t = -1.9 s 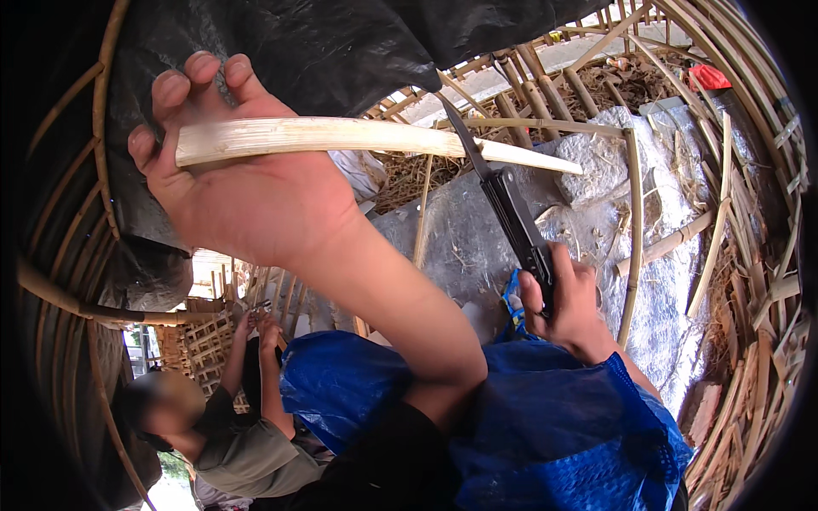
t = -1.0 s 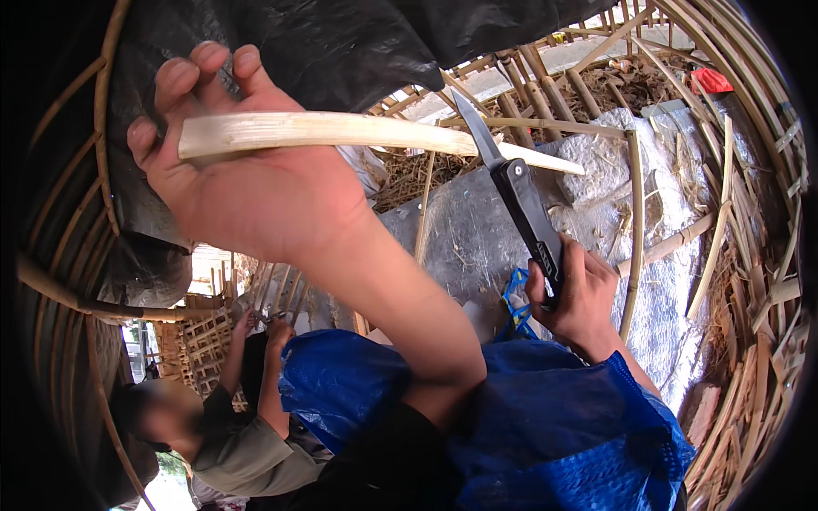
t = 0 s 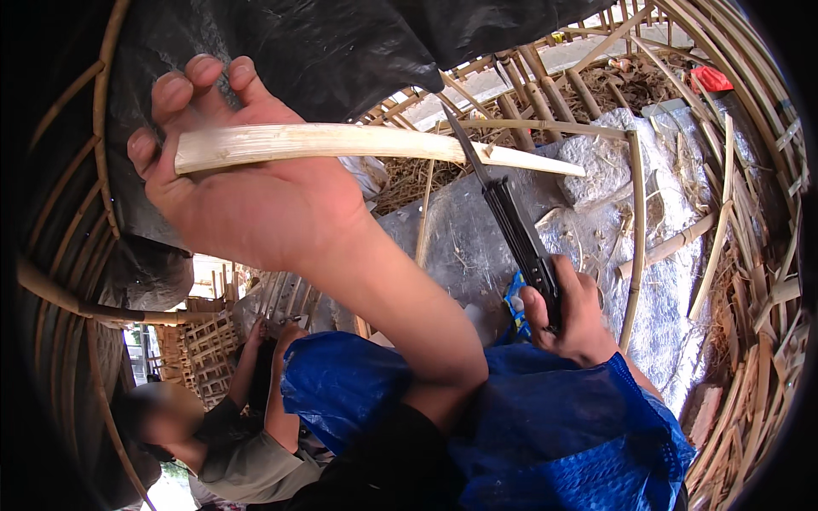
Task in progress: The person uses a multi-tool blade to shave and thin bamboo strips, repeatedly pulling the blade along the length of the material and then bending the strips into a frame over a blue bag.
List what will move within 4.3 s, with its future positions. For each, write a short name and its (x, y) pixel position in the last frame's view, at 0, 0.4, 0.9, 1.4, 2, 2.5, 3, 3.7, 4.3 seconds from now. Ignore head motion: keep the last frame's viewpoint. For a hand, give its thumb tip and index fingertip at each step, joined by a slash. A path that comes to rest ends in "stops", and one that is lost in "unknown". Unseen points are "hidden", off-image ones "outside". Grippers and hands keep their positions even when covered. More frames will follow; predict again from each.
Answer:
black multi-tool knife: (511, 224) (533, 219) (614, 150) (628, 136) (639, 133) (603, 122) (665, 100) (653, 102) (637, 111)
flat bamboo strip: (390, 142) (394, 133) (532, 32) (578, 19) (562, 21) (552, 18) (540, 17) (529, 23) (537, 28)
right hand: (522, 296)/(537, 270) (536, 289)/(546, 270) (654, 188)/(611, 217) (651, 177)/(618, 201) (658, 171)/(637, 195) (618, 160)/(594, 188) (679, 159)/(640, 176) (650, 174)/(617, 187) (636, 174)/(607, 187)

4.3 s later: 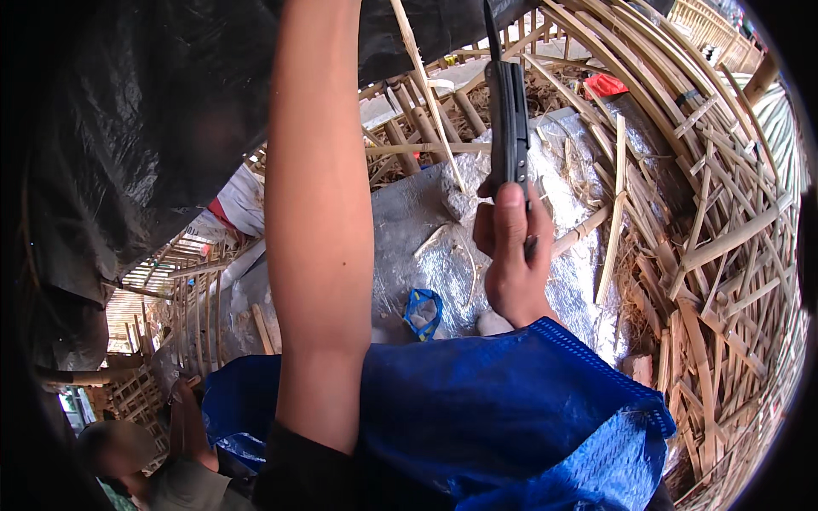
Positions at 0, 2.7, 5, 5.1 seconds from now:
black multi-tool knife: (509, 125) (456, 146) (476, 197) (465, 213)
flat bamboo strip: (415, 57) (412, 59) hidden (392, 67)
right hand: (508, 184)/(483, 199) (461, 190)/(480, 210) (464, 219)/(465, 239) (463, 224)/(466, 248)

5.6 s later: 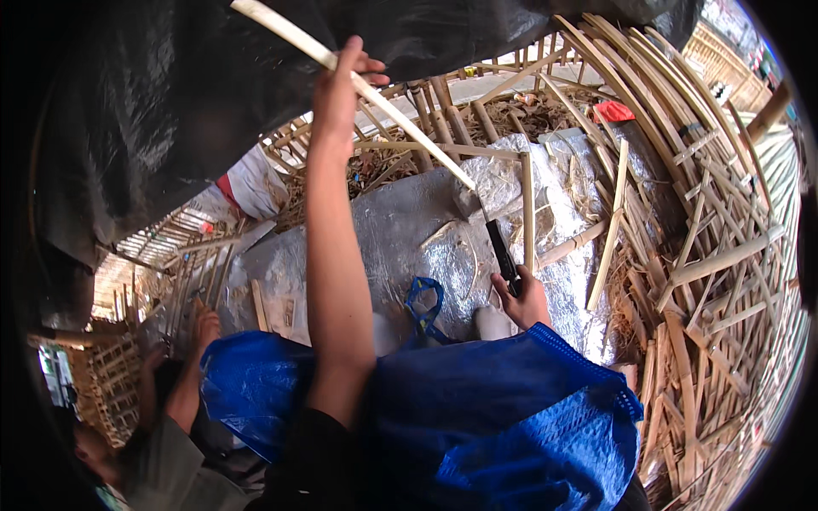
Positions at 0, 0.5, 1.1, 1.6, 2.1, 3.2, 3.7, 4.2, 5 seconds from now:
black multi-tool knife: (501, 250) (547, 243) (533, 233) (547, 165) (541, 175) (528, 217) (545, 204) (540, 167) (531, 149)
flat bamboo strip: (364, 89) (378, 63) (417, 157) (422, 149) (423, 148) (412, 153) stops
left hand: (354, 33)/(369, 52) (387, 74)/(378, 98) (433, 157)/(429, 164) (437, 151)/(434, 158) (435, 154)/(434, 161) (426, 153)/(423, 163) stops
right hand: (496, 275)/(511, 281) (545, 217)/(559, 219) (527, 196)/(538, 200) (581, 103)/(565, 124) (572, 144)/(580, 161) (535, 235)/(543, 240) (559, 211)/(566, 210) (552, 142)/(575, 154) (522, 113)/(557, 125)

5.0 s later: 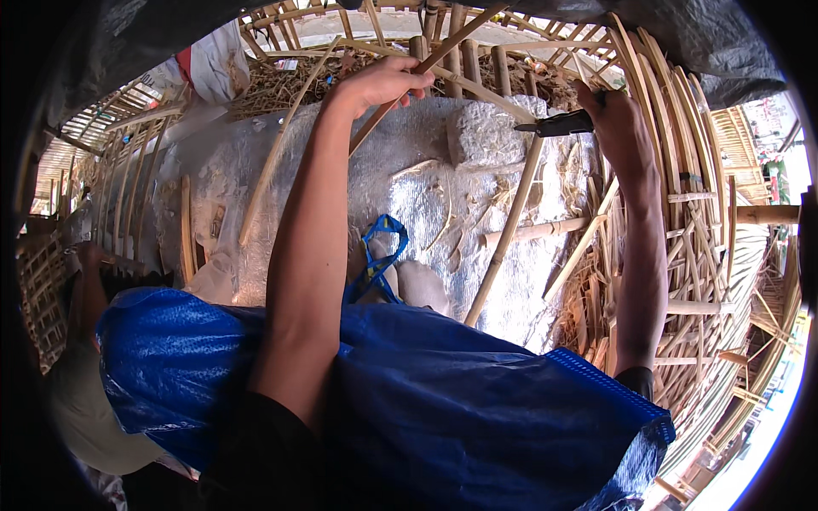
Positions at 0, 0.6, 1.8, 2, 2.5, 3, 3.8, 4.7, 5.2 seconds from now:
black multi-tool knife: (562, 124) (566, 193) (548, 164) (553, 198) (560, 211) hidden hidden hidden hidden
flat bamboo strip: (419, 70) (420, 66) (408, 77) (413, 105) (524, 124) (676, 34) (207, 73) hidden hidden
left hand: (439, 77)/(426, 88) (437, 74)/(429, 82) (433, 81)/(425, 86) (447, 96)/(436, 102) (512, 141)/(501, 145) (647, 49)/(633, 52) (225, 86)/(229, 94) (196, 181)/(208, 183) (193, 185)/(204, 183)
right hand: (574, 86)/(598, 115) (548, 121)/(578, 157) (547, 118)/(570, 149) (561, 154)/(580, 185) (538, 209)/(546, 206) (551, 267)/(554, 260) (553, 318)/(557, 311) (542, 333)/(547, 329) (568, 340)/(572, 338)

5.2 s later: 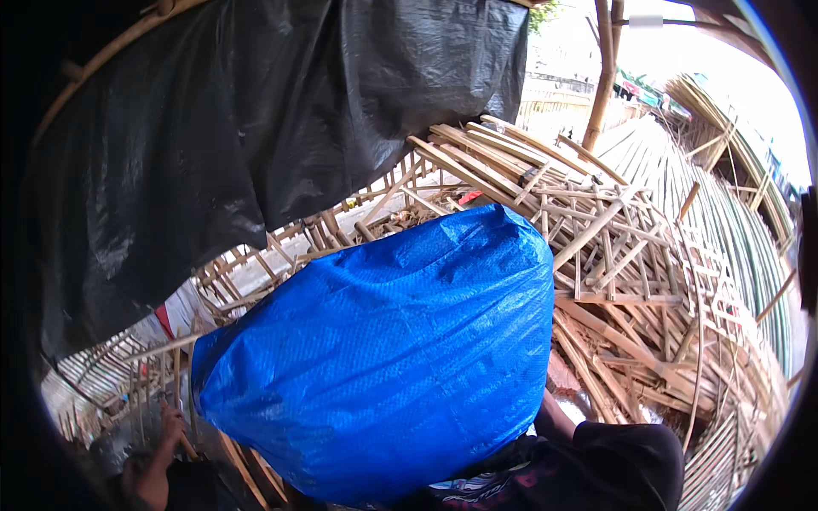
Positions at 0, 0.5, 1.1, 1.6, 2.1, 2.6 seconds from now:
black multi-tool knife: hidden hidden (534, 223) (563, 260) (550, 244) (549, 297)
flat bamboo strip: hidden hidden (216, 331) (285, 266) (230, 195) (256, 256)
U-shaped bamboo frame: hidden (415, 184) (340, 133) (371, 135) (364, 73) (371, 191)
left hand: (216, 377)/(223, 379) (258, 374)/(262, 378) (225, 353)/(228, 358) (283, 268)/(294, 275) (242, 189)/(250, 195) (254, 266)/(252, 283)
right hand: (530, 335)/(531, 331) (545, 291)/(547, 287) (527, 226)/(530, 219) (546, 257)/(554, 259) (541, 246)/(540, 245) (538, 295)/(546, 296)

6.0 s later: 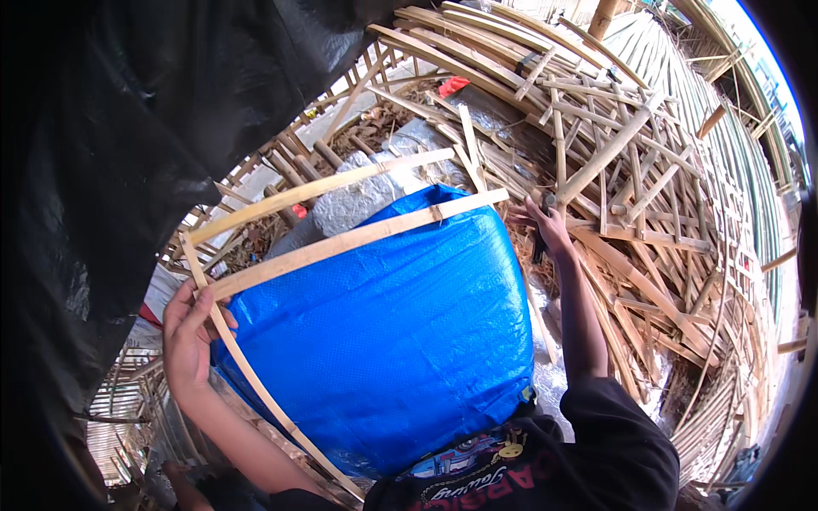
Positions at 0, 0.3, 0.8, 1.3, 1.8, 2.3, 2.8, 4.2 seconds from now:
black multi-tool knife: (544, 220) (503, 200) (577, 132) (635, 78) (642, 11) outside outside (475, 187)
flat bamboo strip: (364, 235) (342, 243) (299, 188) (195, 120) (174, 3) hidden hidden (338, 236)
U-shaped bamboo frame: (320, 187) (312, 188) (253, 79) (152, 36) hidden hidden (425, 86) (318, 205)
left hand: (204, 285)/(213, 283) (190, 293)/(205, 288) (95, 288)/(112, 257) (43, 297)/(59, 251) unknown
right hand: (527, 199)/(517, 206) (479, 187)/(485, 201) (543, 116)/(555, 141) (594, 43)/(594, 83) outside/(603, 5) outside outside (452, 186)/(462, 191)

